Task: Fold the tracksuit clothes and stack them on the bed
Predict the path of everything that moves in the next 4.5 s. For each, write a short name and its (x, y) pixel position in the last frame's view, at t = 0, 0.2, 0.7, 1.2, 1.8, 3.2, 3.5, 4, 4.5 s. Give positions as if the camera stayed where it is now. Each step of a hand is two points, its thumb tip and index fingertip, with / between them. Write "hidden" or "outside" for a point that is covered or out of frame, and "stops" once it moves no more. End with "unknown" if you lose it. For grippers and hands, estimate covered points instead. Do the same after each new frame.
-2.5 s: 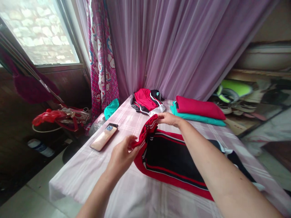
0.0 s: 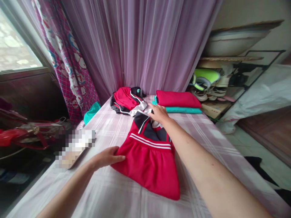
red and black tracksuit jacket: (149, 154) (148, 156) (148, 153) (148, 153) (150, 155) (147, 146) (147, 145) (149, 145) (147, 147)
left hand: (127, 155)/(125, 155) (123, 151)/(121, 151) (117, 152)/(128, 151) (113, 165)/(124, 154) (113, 157)/(118, 155) (139, 135)/(137, 128) (133, 137)/(132, 130) (128, 143)/(128, 137) (141, 134)/(137, 127)
right hand: (149, 113)/(149, 106) (156, 124)/(151, 120) (179, 165)/(166, 154) (174, 196)/(167, 169) (184, 168)/(178, 163) (152, 138)/(155, 131) (162, 142)/(164, 135) (169, 141)/(172, 136) (152, 135)/(154, 126)

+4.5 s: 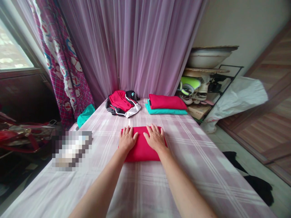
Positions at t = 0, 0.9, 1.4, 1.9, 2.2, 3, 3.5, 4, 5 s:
red and black tracksuit jacket: (142, 145) (142, 145) (143, 144) (143, 144) (143, 144) (158, 98) (166, 98) stops
red and black tracksuit jacket with white collar: (123, 102) (123, 102) (123, 102) (123, 102) (123, 102) (123, 102) (123, 102) (123, 102) (126, 114)
left hand: (136, 132)/(132, 127) (135, 134)/(132, 129) (132, 137)/(131, 130) (123, 148)/(119, 141) (121, 150)/(120, 149) (143, 95)/(143, 94) (147, 116)/(145, 112) (129, 119)/(128, 116) (137, 135)/(138, 138)
right hand: (146, 133)/(147, 125) (148, 138)/(150, 131) (158, 146)/(157, 138) (165, 149)/(166, 145) (165, 150)/(166, 150) (176, 94)/(176, 94) (179, 109)/(180, 108) (163, 126)/(160, 124) (162, 130)/(159, 129)

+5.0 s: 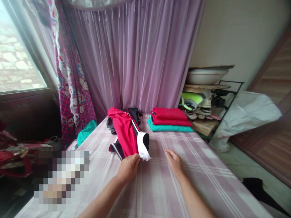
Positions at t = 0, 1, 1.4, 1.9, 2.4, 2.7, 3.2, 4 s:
red and black tracksuit jacket with white collar: (127, 133) (130, 152) (152, 159) (154, 160) (152, 165) (152, 163) (154, 164) (155, 164)
smartphone in a gold case: (64, 180) (64, 180) (64, 180) (64, 180) (64, 180) (71, 172) (76, 169) (89, 169)
left hand: (139, 158)/(140, 162) (152, 198)/(154, 193) (147, 195)/(152, 186) (145, 187)/(149, 182) (138, 187)/(139, 189) (91, 172)/(86, 164) (80, 173)/(71, 169) (72, 168)/(95, 161)
right hand: (166, 151)/(163, 150) (165, 181)/(164, 183) (217, 187)/(211, 180) (196, 170)/(198, 160) (182, 163)/(182, 166) (186, 167)/(185, 168) stops

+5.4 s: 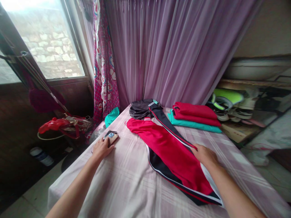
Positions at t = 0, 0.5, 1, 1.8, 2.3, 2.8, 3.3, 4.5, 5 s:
red and black tracksuit jacket with white collar: (173, 154) (177, 154) (172, 126) (177, 133) (172, 152) (173, 155) (177, 162) (163, 157) (160, 151)
right hand: (192, 147)/(192, 146) (206, 140)/(206, 141) (194, 125)/(194, 120) (214, 148)/(207, 152) (210, 157)/(211, 159) unknown

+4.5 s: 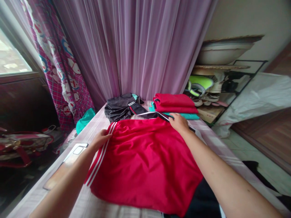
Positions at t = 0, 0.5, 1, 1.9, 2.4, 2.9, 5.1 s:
red and black tracksuit jacket with white collar: (148, 162) (143, 154) (145, 156) (149, 160) (151, 163) (144, 145) (149, 147)
left hand: (112, 134)/(110, 133) (118, 118)/(115, 116) (115, 125)/(111, 119) (110, 188)/(115, 180) (97, 188)/(100, 190) (103, 174)/(104, 166) (110, 150)/(105, 152)
right hand: (170, 117)/(169, 114) (151, 114)/(151, 112) (161, 108)/(160, 104) outside/(206, 206) outside (197, 142)/(194, 136) unknown

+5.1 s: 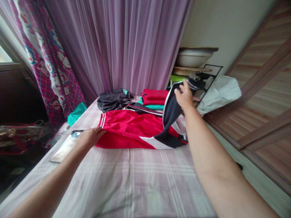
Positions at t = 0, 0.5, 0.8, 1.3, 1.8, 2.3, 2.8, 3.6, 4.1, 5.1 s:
red and black tracksuit jacket with white collar: (136, 129) (136, 130) (134, 131) (134, 135) (136, 135) (131, 137) (128, 136) (133, 134) stops
left hand: (105, 132)/(100, 134) (96, 141)/(93, 140) unknown

